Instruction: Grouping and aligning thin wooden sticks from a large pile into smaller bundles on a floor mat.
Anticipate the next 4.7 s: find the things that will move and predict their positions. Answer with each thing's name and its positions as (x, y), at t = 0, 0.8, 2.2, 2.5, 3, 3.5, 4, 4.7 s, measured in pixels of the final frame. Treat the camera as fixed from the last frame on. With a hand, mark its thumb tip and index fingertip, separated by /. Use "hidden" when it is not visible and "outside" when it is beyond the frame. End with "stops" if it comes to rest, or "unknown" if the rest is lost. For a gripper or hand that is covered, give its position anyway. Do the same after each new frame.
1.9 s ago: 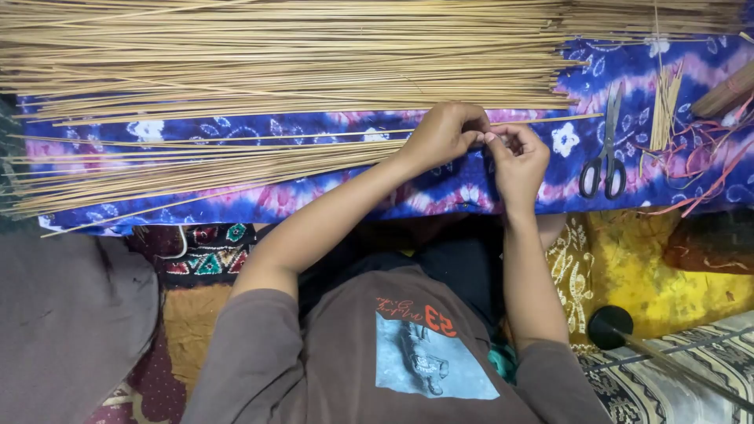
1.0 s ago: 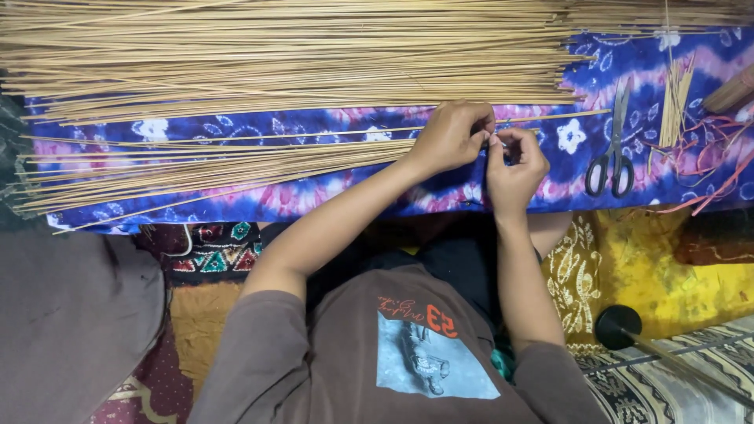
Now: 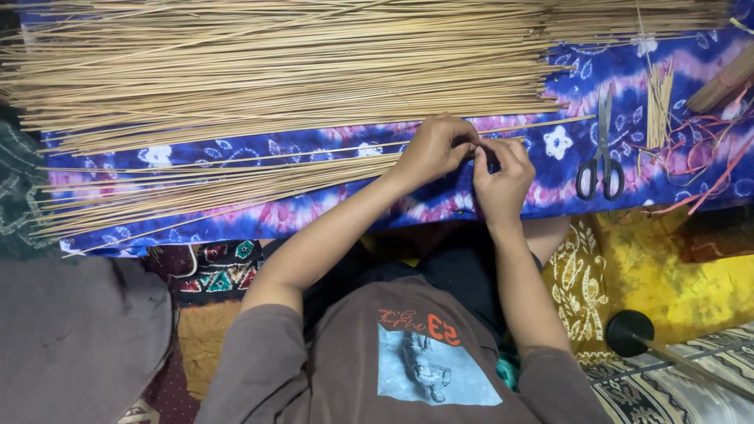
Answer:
right hand: (477, 150)/(477, 142) (477, 152)/(478, 146) (480, 152)/(480, 146) (477, 152)/(479, 144) (477, 148)/(481, 148) (475, 151)/(478, 150) (477, 152)/(479, 152) (478, 155)/(482, 157)

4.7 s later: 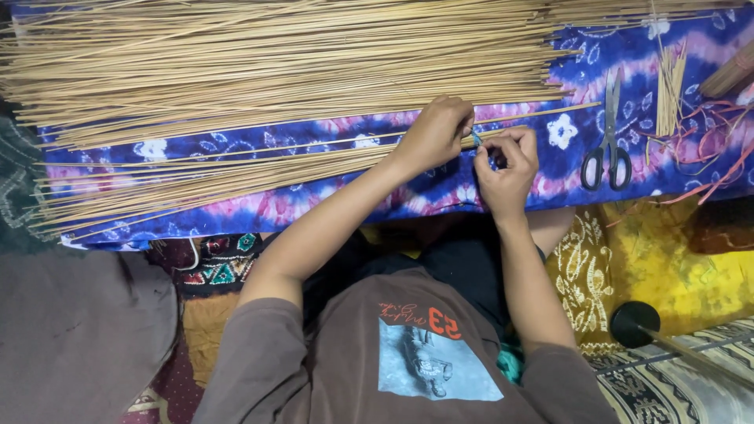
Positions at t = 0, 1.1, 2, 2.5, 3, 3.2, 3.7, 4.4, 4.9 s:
stick bundle with blue tie: (280, 172) (282, 172) (280, 172) (281, 171) (298, 162) (299, 162) (336, 16) (357, 12) (426, 13)
left hand: (470, 130)/(465, 130) (454, 132)/(460, 130) (452, 135)/(458, 128) (451, 137)/(459, 128) (436, 151)/(437, 134) (441, 153)/(446, 132) (427, 159)/(371, 151) (410, 8)/(409, 50) (468, 76)/(451, 99)
right hand: (480, 146)/(483, 148) (476, 153)/(482, 154) (477, 155)/(484, 159) (478, 156)/(485, 158) (487, 152)/(486, 130) (486, 154)/(492, 136) (492, 152)/(495, 150) (401, 148)/(403, 147) (419, 177)/(410, 112)

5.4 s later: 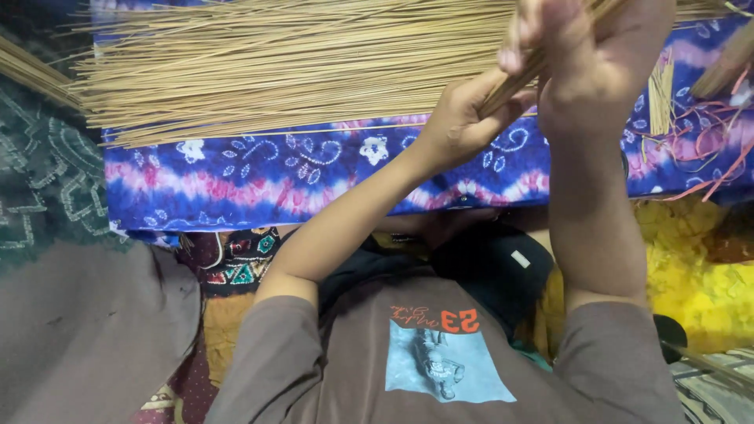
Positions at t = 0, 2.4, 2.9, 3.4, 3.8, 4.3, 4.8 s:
stick bundle with blue tie: (577, 29) hidden hidden hidden outside stops
left hand: (523, 106)/(522, 108) (720, 69)/(726, 65) (617, 63)/(621, 51) (454, 85)/(457, 72) (388, 90)/(388, 72) (394, 93)/(388, 78) (395, 95)/(393, 96)

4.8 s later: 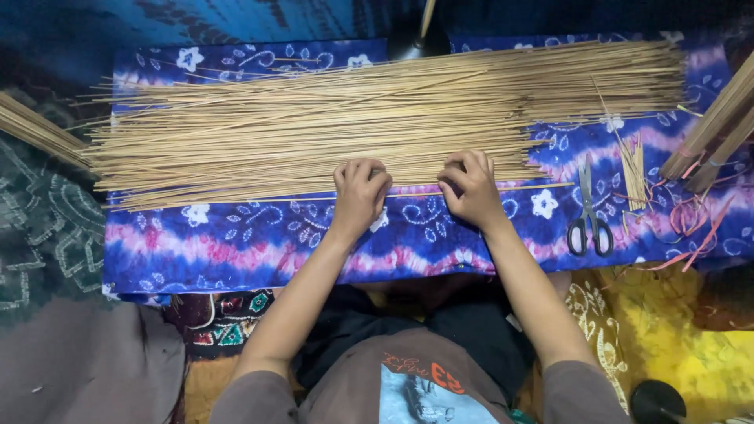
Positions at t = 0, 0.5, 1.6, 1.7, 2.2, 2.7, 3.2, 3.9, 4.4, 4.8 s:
long thin wooden stick: hidden hidden hidden hidden (403, 174) (419, 148) (384, 141) (382, 142) (380, 143) (386, 158)
left hand: (390, 183)/(388, 184) (390, 178)/(389, 178) (384, 175)/(386, 176) (385, 175)/(386, 175) (378, 180)/(387, 177) (371, 156)/(361, 144) (364, 138)/(377, 137) (363, 138)/(374, 138) (366, 138)/(380, 140) (362, 152)/(380, 165)
right hand: (437, 184)/(440, 180) (436, 181)/(437, 178) (442, 174)/(444, 174) (443, 173)/(444, 173) (466, 174)/(457, 170) (510, 143)/(493, 146) (504, 133)/(494, 131) (489, 136)/(479, 135) (496, 135)/(485, 137) (495, 145)/(487, 158)

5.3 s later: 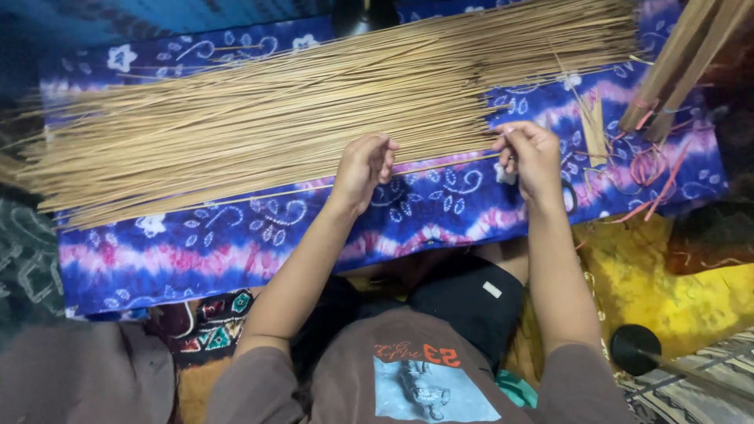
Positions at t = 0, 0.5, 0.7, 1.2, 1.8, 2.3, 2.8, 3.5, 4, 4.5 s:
stick bundle with blue tie: (702, 59) (702, 59) (747, 43) outside (735, 49) (738, 49) (725, 80) outside (751, 67) outside
stick bundle with pink tie: (674, 49) (674, 49) (709, 35) (724, 35) (710, 47) (713, 47) (710, 69) (737, 63) (723, 62) outside
left hand: (381, 133)/(395, 143) (668, 36)/(671, 4) (752, 16)/outside outside outside outside outside outside outside outside
right hand: (512, 126)/(505, 126) (732, 55)/outside (747, 47)/outside outside outside outside outside outside outside outside

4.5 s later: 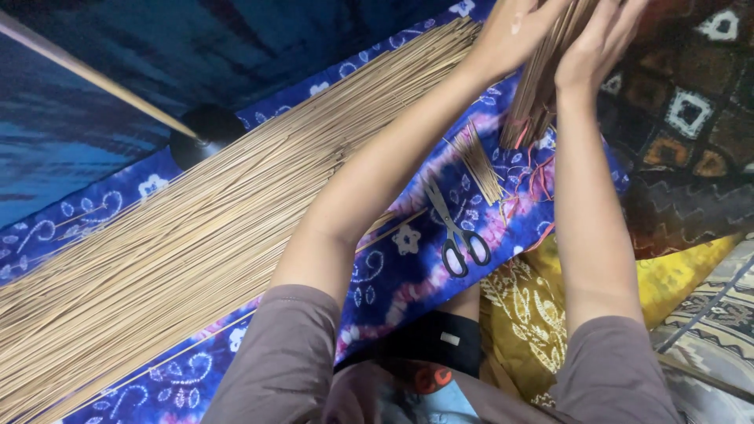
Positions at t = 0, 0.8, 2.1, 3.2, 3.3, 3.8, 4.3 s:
stick bundle with blue tie: (571, 41) (452, 192) stops
stick bundle with pink tie: (550, 47) (449, 157) stops
long thin wooden stick: (242, 319) (242, 319) (215, 362) (196, 377) (203, 370) (192, 327) (198, 324)
left hand: outside (325, 180)/(299, 143) (259, 318)/(255, 318) (218, 335)/(220, 327) (221, 330)/(210, 317) (203, 293)/(216, 280) (211, 294)/(223, 283)
right hand: (612, 1)/outside (397, 150)/(403, 122) (281, 304)/(276, 301) (288, 283)/(279, 266) (291, 265)/(280, 264) (295, 232)/(284, 237) (297, 236)/(289, 237)

